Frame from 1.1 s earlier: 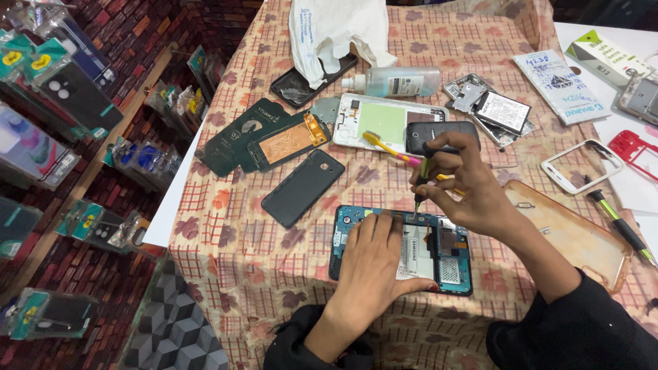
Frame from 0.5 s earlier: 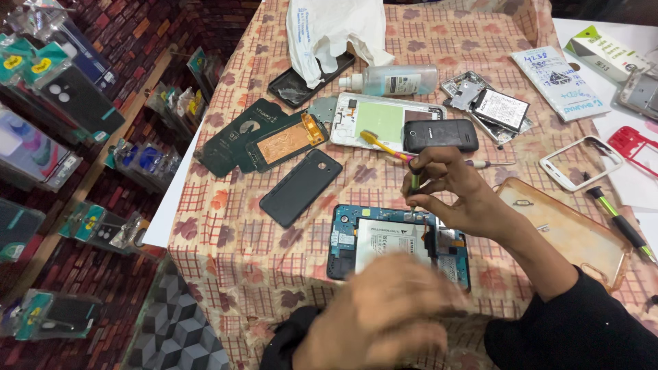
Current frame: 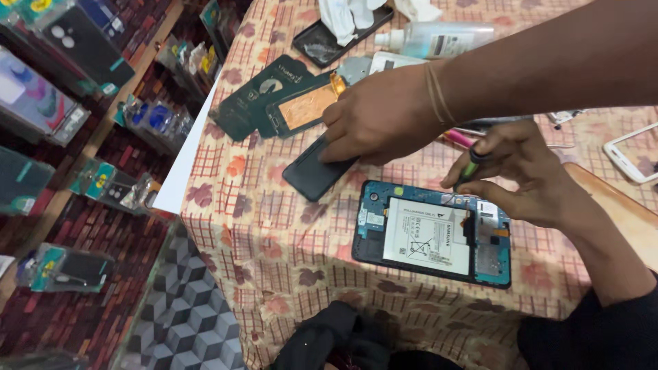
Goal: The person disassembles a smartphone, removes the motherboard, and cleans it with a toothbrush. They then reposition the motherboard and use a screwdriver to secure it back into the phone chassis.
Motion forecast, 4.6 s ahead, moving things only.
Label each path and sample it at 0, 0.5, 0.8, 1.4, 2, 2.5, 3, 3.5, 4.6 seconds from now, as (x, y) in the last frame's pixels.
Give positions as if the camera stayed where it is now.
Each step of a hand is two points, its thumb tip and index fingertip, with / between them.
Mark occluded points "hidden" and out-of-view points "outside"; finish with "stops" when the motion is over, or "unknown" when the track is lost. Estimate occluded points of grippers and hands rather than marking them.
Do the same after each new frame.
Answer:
green and black screwdriver: (467, 173) (468, 176) (470, 176) (476, 161) (462, 161) (461, 147) (458, 150) (458, 154) (458, 158)
left hand: outside outside outside/(560, 355) (393, 267)/(373, 184) (448, 277)/(429, 194) (440, 277)/(428, 201) (446, 277)/(454, 212) (446, 277)/(443, 207) (443, 275)/(446, 211)
right hand: (467, 191)/(480, 153) (464, 196)/(481, 155) (468, 194)/(484, 155) (468, 174)/(503, 132) (464, 179)/(474, 132) (450, 159)/(476, 106) (446, 166)/(474, 110) (448, 168)/(474, 118) (448, 171)/(475, 118)

